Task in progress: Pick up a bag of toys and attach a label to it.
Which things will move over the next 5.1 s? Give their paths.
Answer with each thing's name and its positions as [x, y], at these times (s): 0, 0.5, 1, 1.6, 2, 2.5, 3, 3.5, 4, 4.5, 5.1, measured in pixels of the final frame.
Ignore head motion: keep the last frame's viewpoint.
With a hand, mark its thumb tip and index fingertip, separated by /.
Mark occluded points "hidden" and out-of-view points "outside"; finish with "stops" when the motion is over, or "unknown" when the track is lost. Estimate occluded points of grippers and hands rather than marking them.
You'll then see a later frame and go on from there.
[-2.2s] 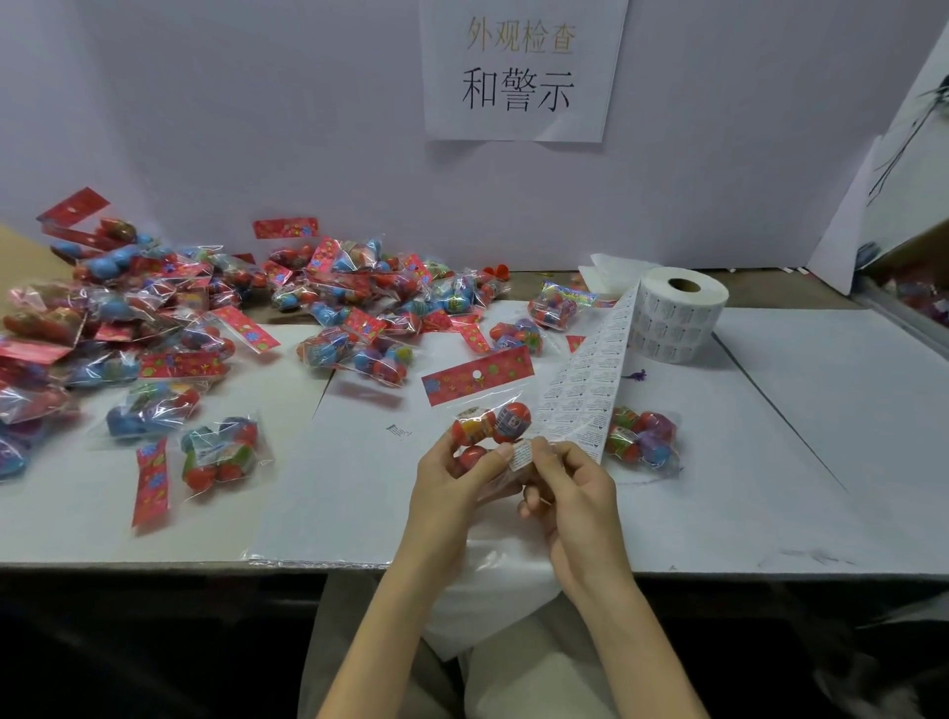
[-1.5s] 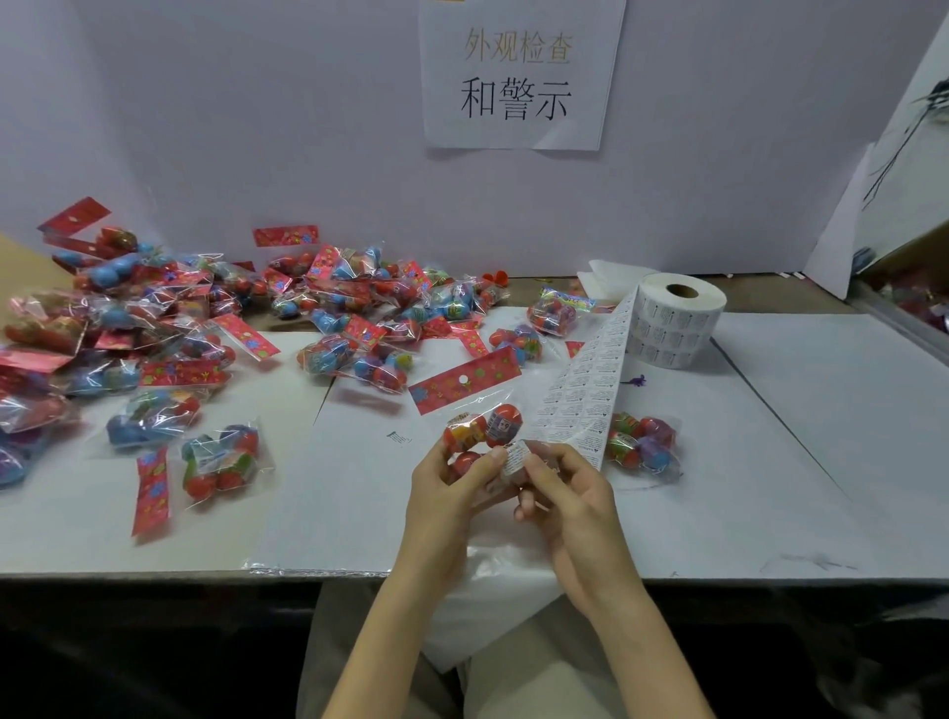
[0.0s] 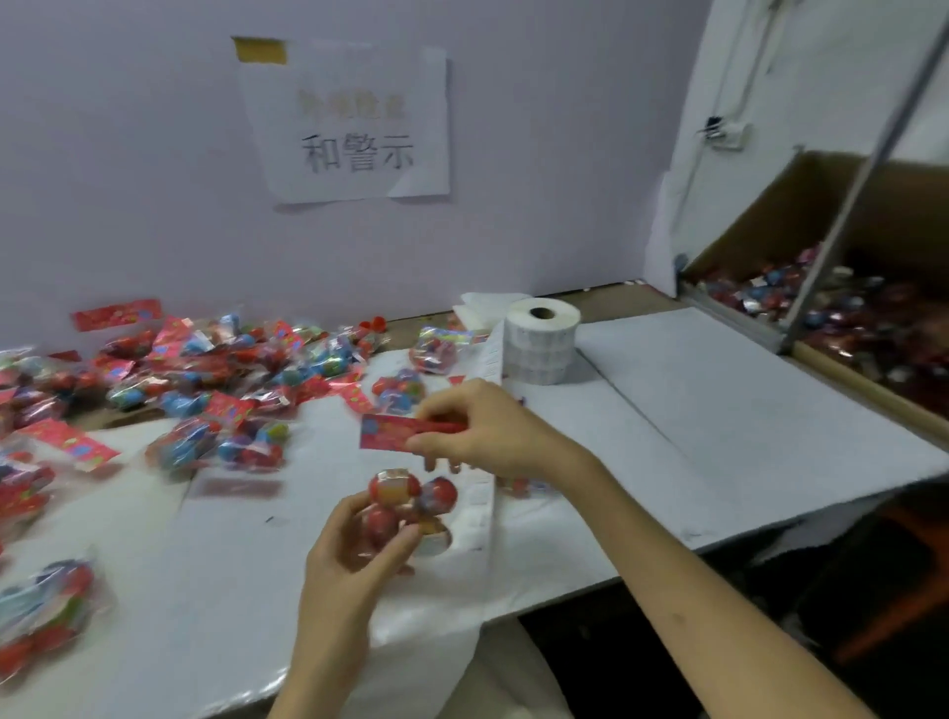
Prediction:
bag of multicolored toy eggs: [394, 391] [394, 391] [394, 391] [390, 395] [384, 443] [381, 493] [405, 513] [413, 521] [405, 533] [410, 539] [415, 529]

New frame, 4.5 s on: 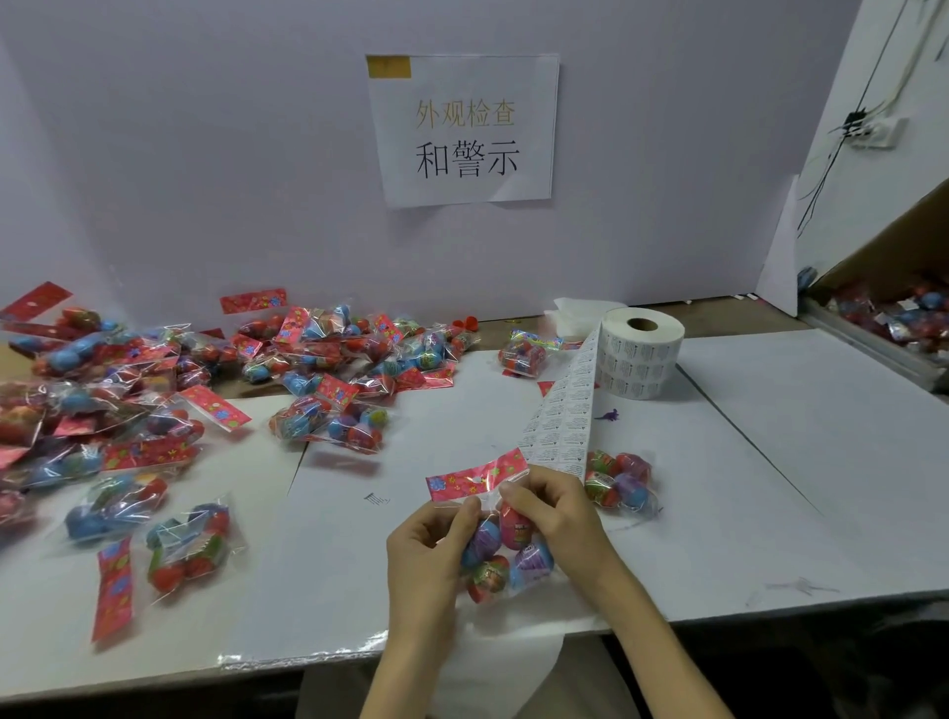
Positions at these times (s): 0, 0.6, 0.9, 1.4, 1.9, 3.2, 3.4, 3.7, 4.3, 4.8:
bag of multicolored toy eggs: [498, 537] [503, 528] [489, 511] [420, 481] [428, 481] [439, 468] stops
strip of white labels: [564, 428] [564, 428] [564, 428] [548, 453] [538, 457] [539, 436] stops
left hand: [475, 499]/[486, 509] [477, 495]/[478, 484] [467, 494]/[464, 485] [402, 457]/[361, 448] [439, 468]/[414, 444] [460, 515]/[474, 453] [460, 516]/[478, 457] [469, 513]/[481, 457] [471, 511]/[478, 459] [492, 529]/[489, 467]
right hand: [498, 483]/[500, 510] [509, 468]/[507, 495] [530, 453]/[513, 460] [547, 474]/[585, 434] [529, 486]/[524, 453] [490, 494]/[493, 470] [490, 493]/[495, 477] [495, 487]/[498, 477] [492, 491]/[497, 480] [514, 476]/[515, 480]

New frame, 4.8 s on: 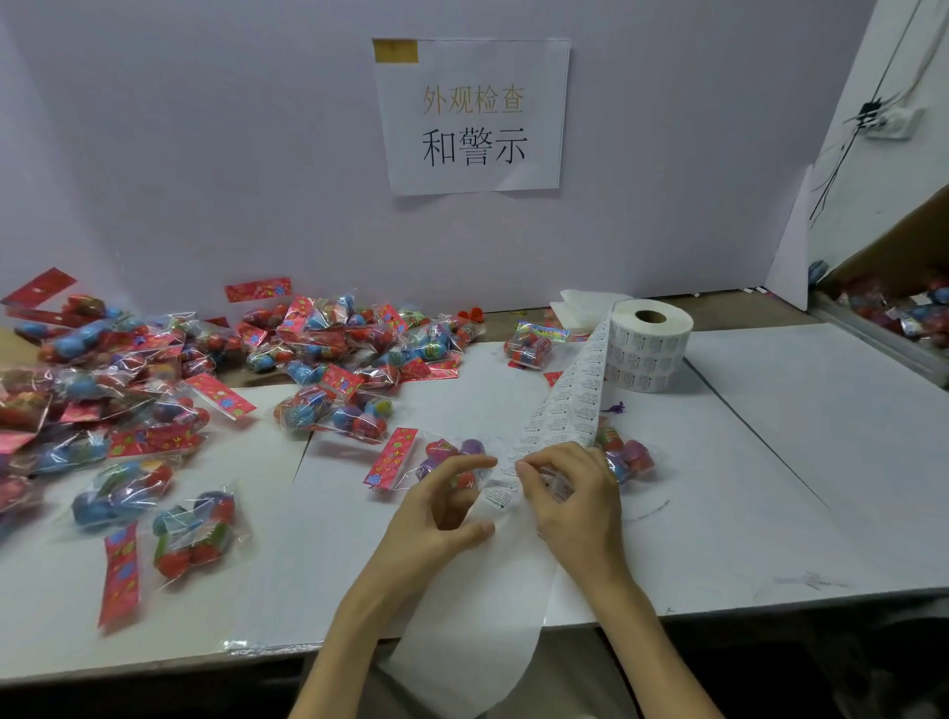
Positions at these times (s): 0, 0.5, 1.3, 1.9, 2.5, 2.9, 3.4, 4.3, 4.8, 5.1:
bag of multicolored toy eggs: [443, 458] [443, 458] [443, 458] [443, 458] [443, 458] [447, 462] [452, 461] [477, 467] [420, 452] [417, 452]
small white label: hidden hidden [513, 464] [505, 468] [501, 473] [521, 429] [523, 421] [528, 406] [525, 417] [465, 459]
left hand: [498, 519]/[495, 458] [484, 525]/[495, 462] [512, 515]/[517, 474] [506, 503]/[505, 469] [485, 492]/[498, 470] [440, 481]/[458, 474] [460, 471]/[455, 458] [496, 495]/[482, 465] [444, 471]/[447, 456] [437, 455]/[440, 446]
right hand: [520, 468]/[521, 471] [510, 482]/[513, 476] [525, 458]/[526, 461] [523, 459]/[509, 466] [507, 472]/[518, 472] [525, 465]/[524, 426] [484, 509]/[474, 436] [495, 493]/[533, 408] [543, 443]/[535, 417] [498, 472]/[471, 461]

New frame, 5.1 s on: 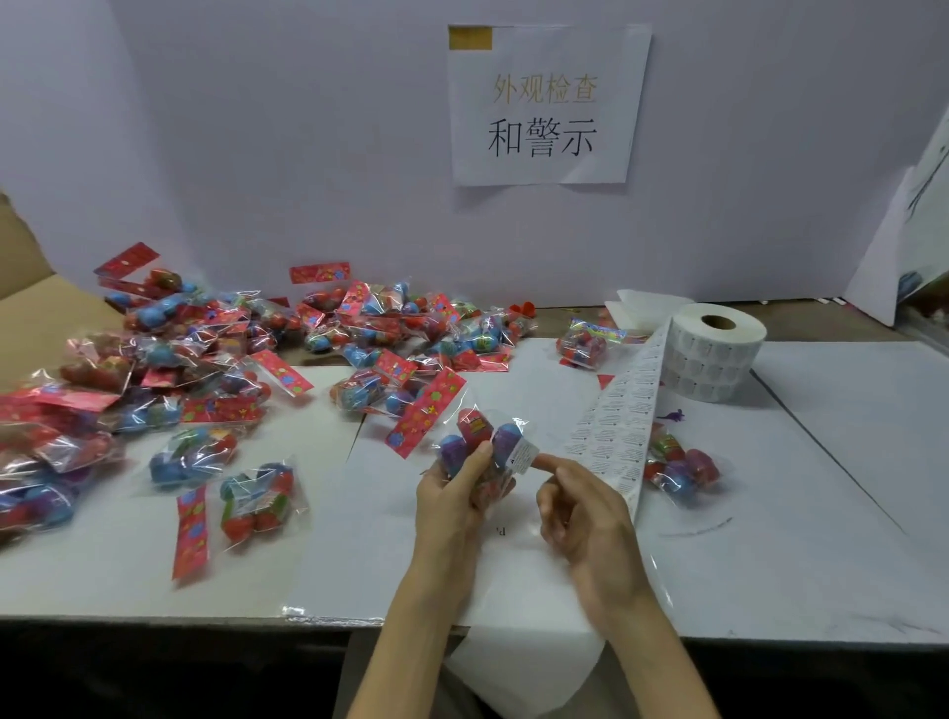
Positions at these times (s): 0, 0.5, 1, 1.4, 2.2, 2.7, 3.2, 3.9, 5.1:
bag of multicolored toy eggs: [472, 443] [478, 446] [477, 447] [474, 447] [487, 451] [515, 462] stops
small white label: [522, 455] [519, 454] [518, 453] [514, 454] [527, 461] [553, 473] [541, 482] [536, 477] [539, 487]
left hand: [491, 448]/[493, 440] [493, 450]/[497, 438] [510, 455]/[497, 436] [502, 457]/[491, 441] [512, 459]/[503, 440] [541, 476]/[536, 459] [537, 473]/[512, 443] [537, 480]/[502, 435] [537, 468]/[506, 441]
right hand: [557, 471]/[528, 457] [550, 471]/[525, 452] [545, 475]/[524, 453] [543, 479]/[521, 453] [536, 468]/[554, 429] [548, 463]/[545, 474] [549, 461]/[546, 478] [549, 455]/[541, 484] [545, 463]/[540, 488]

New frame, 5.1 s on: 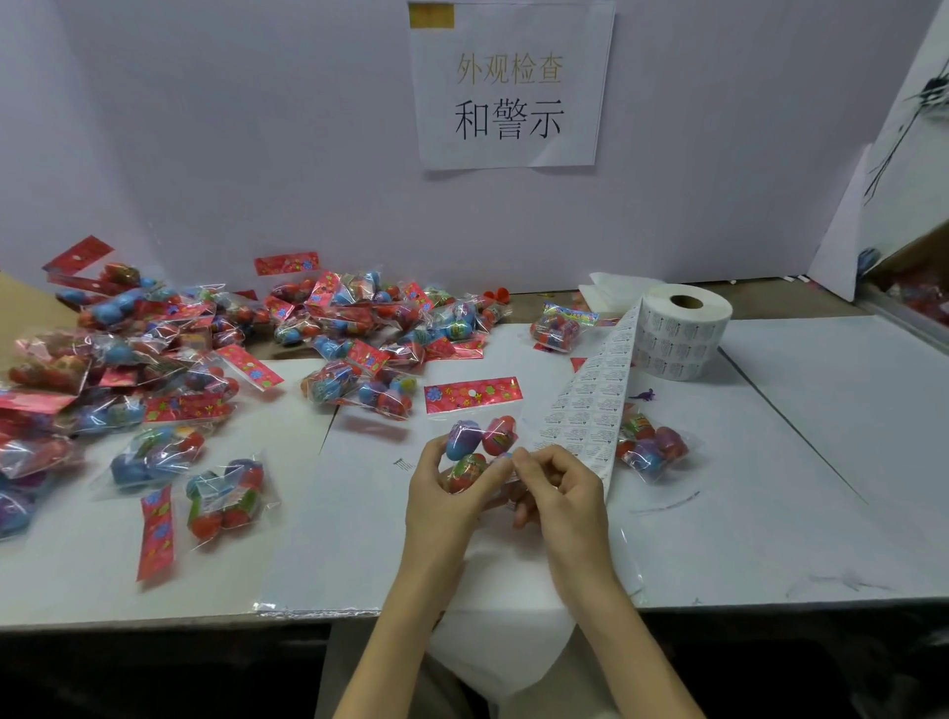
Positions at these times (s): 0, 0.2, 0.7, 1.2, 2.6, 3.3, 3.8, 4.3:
bag of multicolored toy eggs: [480, 446] [480, 447] [475, 445] [482, 445] [467, 441] [505, 459] hidden hidden
small white label: [510, 470] [506, 471] [498, 468] [507, 464] [504, 467] [531, 503] hidden hidden
left hand: [508, 452]/[477, 426] [496, 452]/[475, 428] [489, 447]/[471, 426] [513, 459]/[484, 425] [498, 458]/[465, 425] [534, 488]/[500, 440] unknown
right hand: [516, 446]/[511, 471] [515, 448]/[509, 473] [501, 455]/[506, 468] [520, 455]/[512, 467] [555, 463]/[546, 460] [507, 421]/[508, 417] unknown

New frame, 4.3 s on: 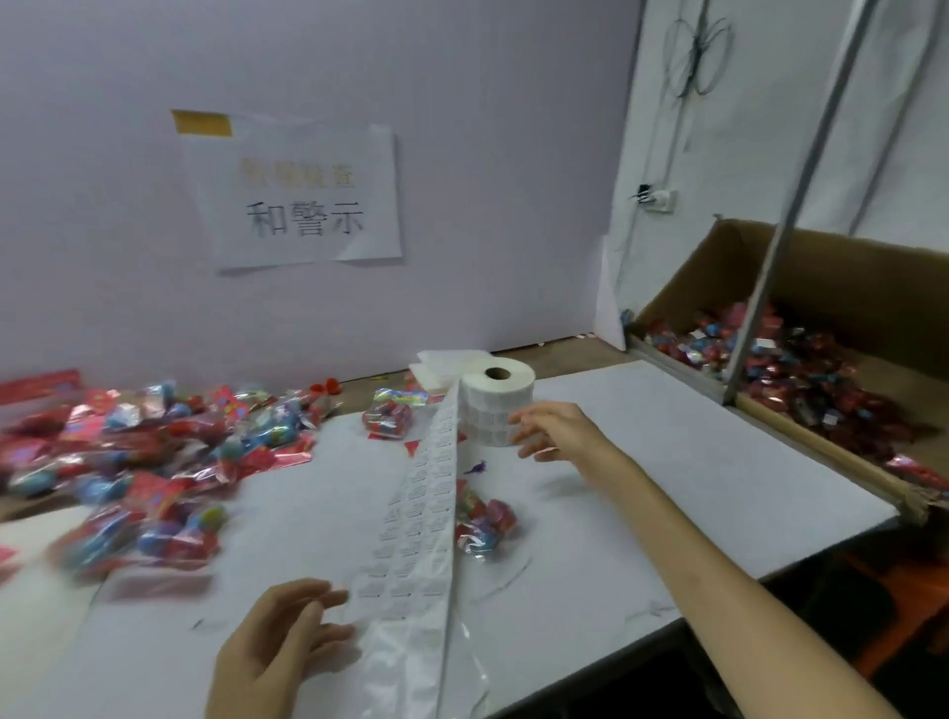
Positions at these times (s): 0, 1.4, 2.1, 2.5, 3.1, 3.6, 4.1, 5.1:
bag of red and pink toy eggs: hidden [236, 460] [332, 463] [319, 476] [311, 511] [283, 525] [282, 532] [278, 542]
left hand: [311, 613]/[328, 600] [321, 629]/[333, 620] [315, 598]/[292, 547] [316, 592]/[298, 549] [325, 525]/[297, 509] [287, 553]/[260, 539] [271, 548]/[256, 530] [287, 559]/[251, 536]
right hand: [531, 417]/[517, 423] [240, 470]/[234, 446] [336, 452]/[333, 438] [326, 459]/[322, 444] [308, 483]/[312, 459] [281, 515]/[280, 480] [281, 491]/[281, 479] [272, 504]/[269, 495]

